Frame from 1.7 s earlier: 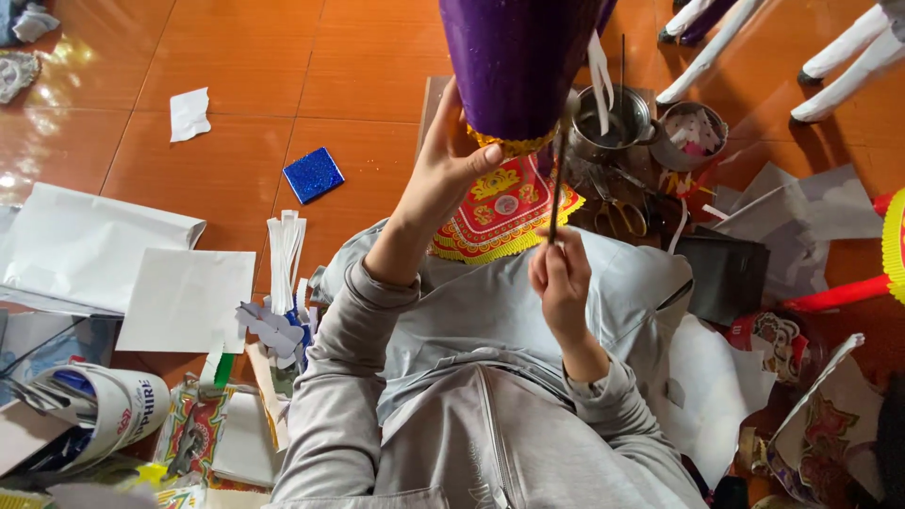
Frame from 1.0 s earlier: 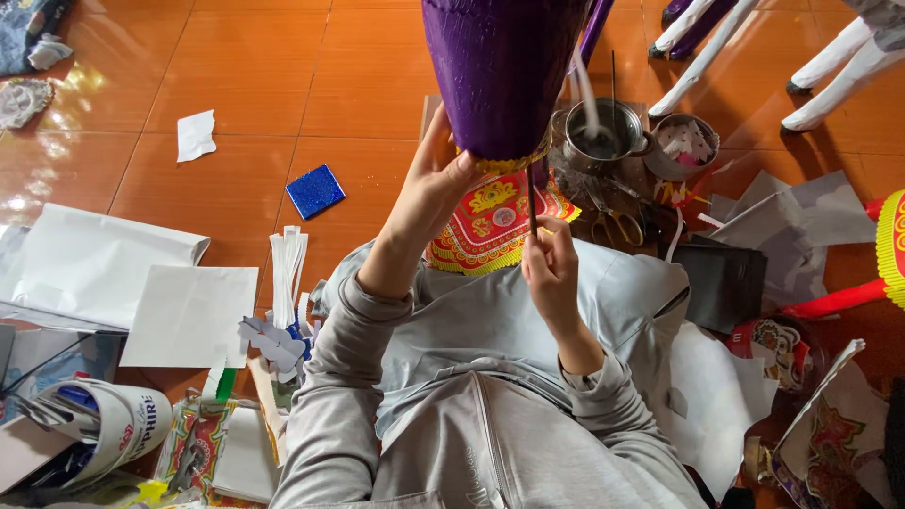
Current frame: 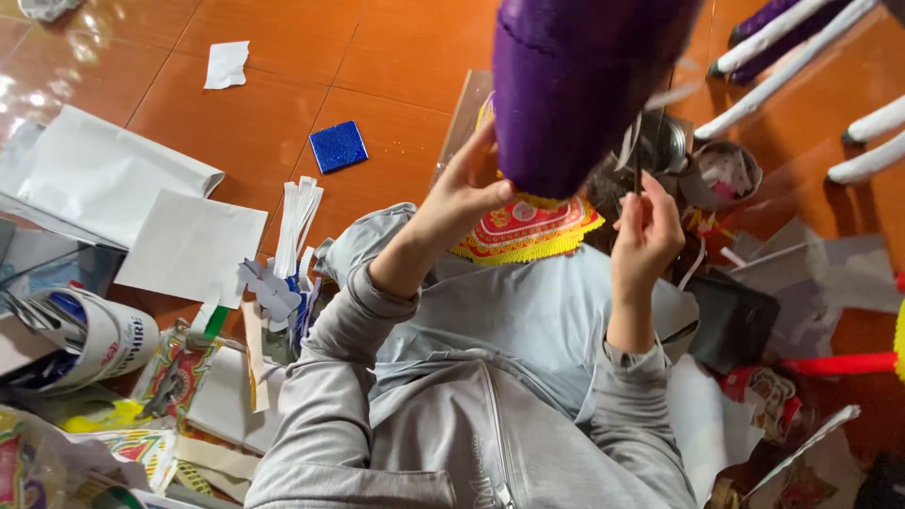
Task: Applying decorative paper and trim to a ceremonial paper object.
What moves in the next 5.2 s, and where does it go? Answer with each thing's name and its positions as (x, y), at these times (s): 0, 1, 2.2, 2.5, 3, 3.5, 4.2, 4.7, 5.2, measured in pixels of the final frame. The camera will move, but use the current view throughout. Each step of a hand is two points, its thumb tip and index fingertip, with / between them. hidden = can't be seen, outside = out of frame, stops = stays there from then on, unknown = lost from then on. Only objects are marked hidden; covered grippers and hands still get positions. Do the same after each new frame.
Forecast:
purple paper horse: (580, 88) (620, 116) (623, 94) (595, 63) (567, 15) (578, 20) (551, 44) stops
thin dark glue brush: (638, 163) (620, 31) hidden hidden hidden hidden hidden hidden hidden
left hand: (511, 186)/(517, 101) (519, 235)/(532, 136) (530, 234)/(544, 138) (502, 228)/(511, 130) outside outside (341, 222)/(343, 212) (260, 325)/(255, 323) (309, 298)/(305, 290)
right hand: (631, 192)/(637, 173) (762, 220)/(776, 208) (677, 239)/(687, 230) (656, 181)/(662, 171) (639, 190)/(648, 177) (661, 200)/(664, 191) (626, 233)/(628, 234) (642, 248)/(649, 245) (644, 251)/(646, 252)

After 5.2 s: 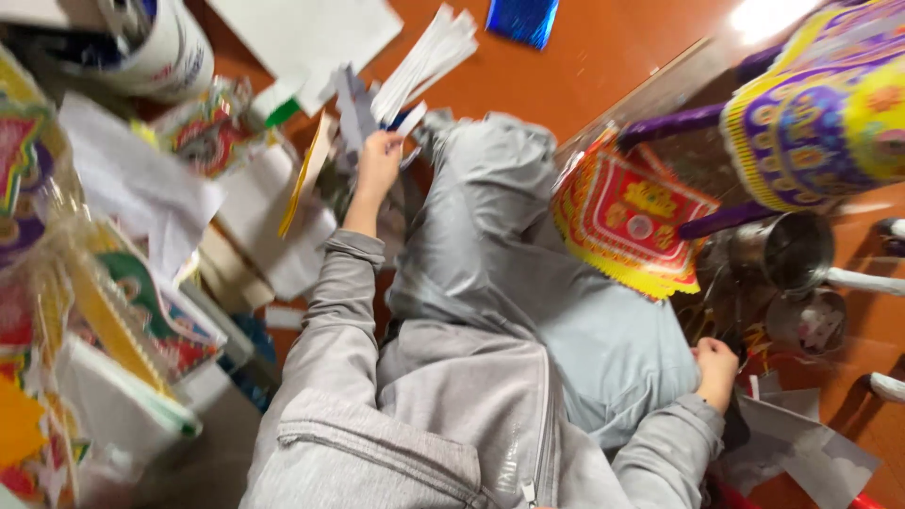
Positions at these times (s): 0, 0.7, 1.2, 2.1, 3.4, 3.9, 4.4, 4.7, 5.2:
blue foil strip with zigzag edges: hidden hidden hidden (516, 217) (620, 272) (623, 261) (642, 261) (742, 224) (796, 231)
left hand: (397, 143)/(399, 133) (391, 130)/(382, 114) (347, 98)/(341, 85) (539, 178)/(559, 132) (576, 256)/(585, 255) (550, 227)/(557, 224) (544, 200)/(553, 197) (618, 146)/(639, 141) (690, 39)/(696, 23)
right hand: (701, 335)/(699, 335) (677, 333)/(675, 333) (679, 334)/(677, 332) (678, 307)/(682, 284) (634, 282)/(640, 276) (683, 302)/(695, 306) (701, 325)/(707, 329) (777, 332)/(783, 330) (879, 389)/(888, 389)

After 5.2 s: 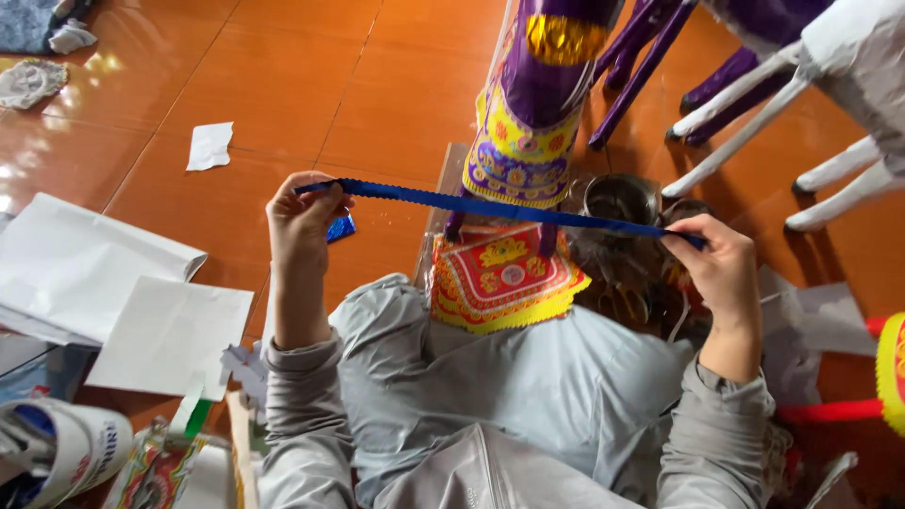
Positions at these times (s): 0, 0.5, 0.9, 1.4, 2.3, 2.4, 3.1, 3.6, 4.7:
purple paper horse: (537, 92) (537, 92) (537, 92) (537, 92) (537, 92) (537, 92) (493, 98) (495, 93) (505, 68)
blue foil strip with zigzag edges: (498, 209) (555, 97) (573, 71) (508, 60) (514, 67) (529, 64) (488, 145) (488, 136) (489, 134)
left hand: (334, 187)/(328, 180) (276, 62)/(290, 62) (320, 37)/(328, 44) (441, 20)/(446, 9) (478, 3)/outside (474, 1)/outside (454, 52)/(467, 43) (454, 56)/(447, 37) (434, 78)/(452, 57)
right hand: (666, 236)/(671, 231) (854, 147)/(860, 151) (826, 100)/(832, 106) (617, 29)/(610, 31) (572, 1)/outside (576, 16)/outside (549, 57)/(539, 50) (555, 58)/(554, 47) (573, 81)/(559, 41)

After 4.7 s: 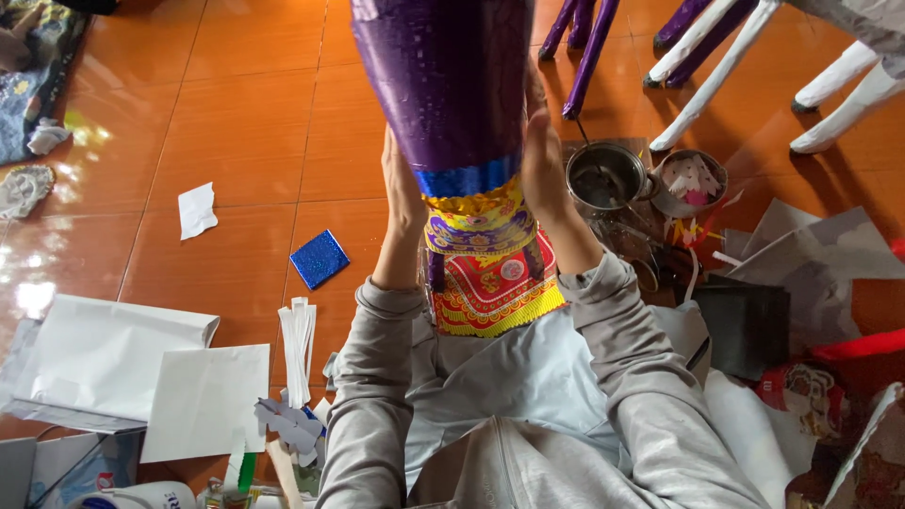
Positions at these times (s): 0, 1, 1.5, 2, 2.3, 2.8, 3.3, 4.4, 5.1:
purple paper horse: (464, 127) (445, 131) (466, 136) (475, 170) (475, 170) (475, 170) (475, 170) (475, 170) (441, 167)
thin dark glue brush: hidden hidden hidden hidden hidden hidden (483, 282) (538, 302) (574, 227)
blue foil strip with zigzag edges: (465, 178) (536, 152) (540, 158) (476, 193) (472, 191) (519, 197) (528, 199) (515, 164) (435, 215)
left hand: (395, 131)/(410, 100) (421, 122)/(428, 70) (406, 119)/(423, 69) (418, 133)/(405, 102) (371, 154)/(363, 133) (387, 234)/(391, 215) (391, 260)/(398, 238) (367, 186)/(373, 157) (374, 164)/(404, 157)
right hand: (544, 115)/(521, 64) (494, 144)/(502, 115) (505, 122)/(517, 100) (602, 208)/(615, 191) (628, 233)/(621, 211) (637, 326)/(629, 311) (549, 331)/(537, 308) (590, 350)/(569, 337) (587, 294)/(578, 286)

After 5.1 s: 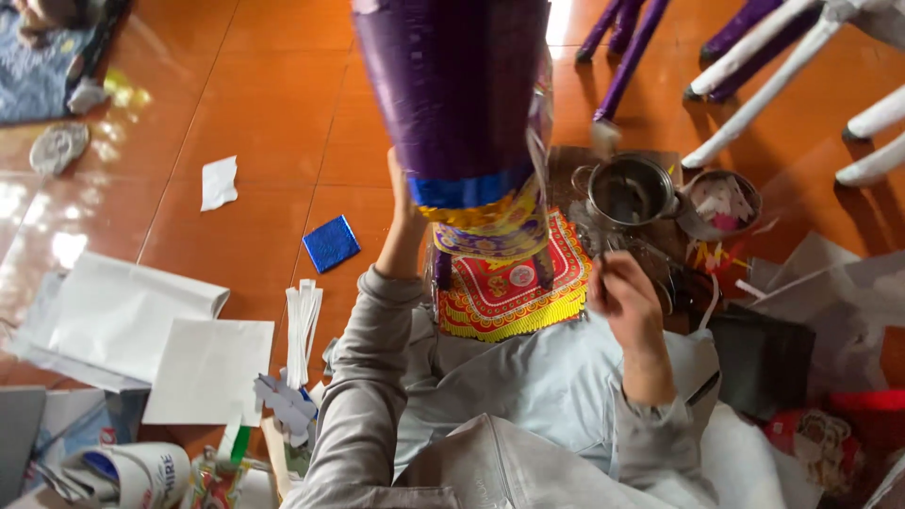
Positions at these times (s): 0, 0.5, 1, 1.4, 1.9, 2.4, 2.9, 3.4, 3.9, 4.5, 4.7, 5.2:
purple paper horse: (474, 134) (446, 132) (448, 129) (446, 129) (447, 130) (454, 119) (482, 112) (527, 97) (499, 134) (482, 165) stops
thin dark glue brush: (601, 205) (541, 158) (562, 180) (575, 85) (607, 70) (549, 42) (571, 39) hidden hidden hidden hidden hidden
blue foil strip with zigzag edges: (464, 189) (409, 195) (407, 187) (418, 183) (419, 184) (428, 177) (472, 159) (577, 116) (576, 81) stops
left hand: (409, 129)/(438, 126) (429, 111)/(461, 112) (374, 145)/(408, 142) (360, 164)/(393, 161) (354, 161)/(387, 157) (436, 98)/(463, 95) (431, 103)/(452, 97) (446, 93)/(467, 76) (418, 120)/(432, 100) (305, 341)/(308, 333) (290, 364)/(291, 357) (297, 338)/(299, 338)
right hand: (608, 274)/(600, 265) (570, 212)/(558, 204) (575, 192)/(558, 190) (629, 116)/(541, 130) (562, 120)/(557, 118) (519, 72)/(520, 78) (545, 86)/(544, 62) (573, 97)/(570, 72) (652, 112)/(630, 129) (633, 200)/(642, 189) (649, 190)/(656, 175) (499, 348)/(493, 345)

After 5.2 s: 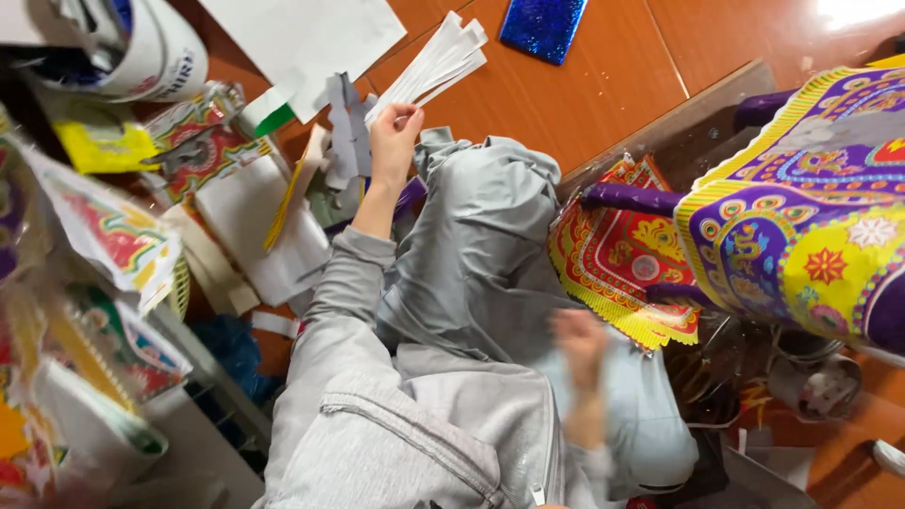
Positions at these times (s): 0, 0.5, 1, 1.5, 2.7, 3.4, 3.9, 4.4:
white fringed paper tassel: hidden hidden hidden (423, 76) (554, 165) (665, 398) (766, 429) (759, 424)
white fringed paper tassel: hidden hidden hidden (417, 80) (530, 162) (564, 331) (521, 273) (509, 284)
left hand: (420, 113)/(419, 114) (463, 101)/(457, 70) (445, 66)/(440, 47) (451, 56)/(451, 58) (513, 225)/(532, 216) (606, 296)/(614, 286) (529, 237)/(537, 227) (530, 241)/(536, 238)
right hand: (564, 324)/(560, 316) (438, 279)/(435, 289) (441, 276)/(438, 286) (439, 282)/(436, 294) (518, 304)/(515, 299) (691, 387)/(704, 386) (805, 413)/(808, 408) (769, 306)/(769, 298)

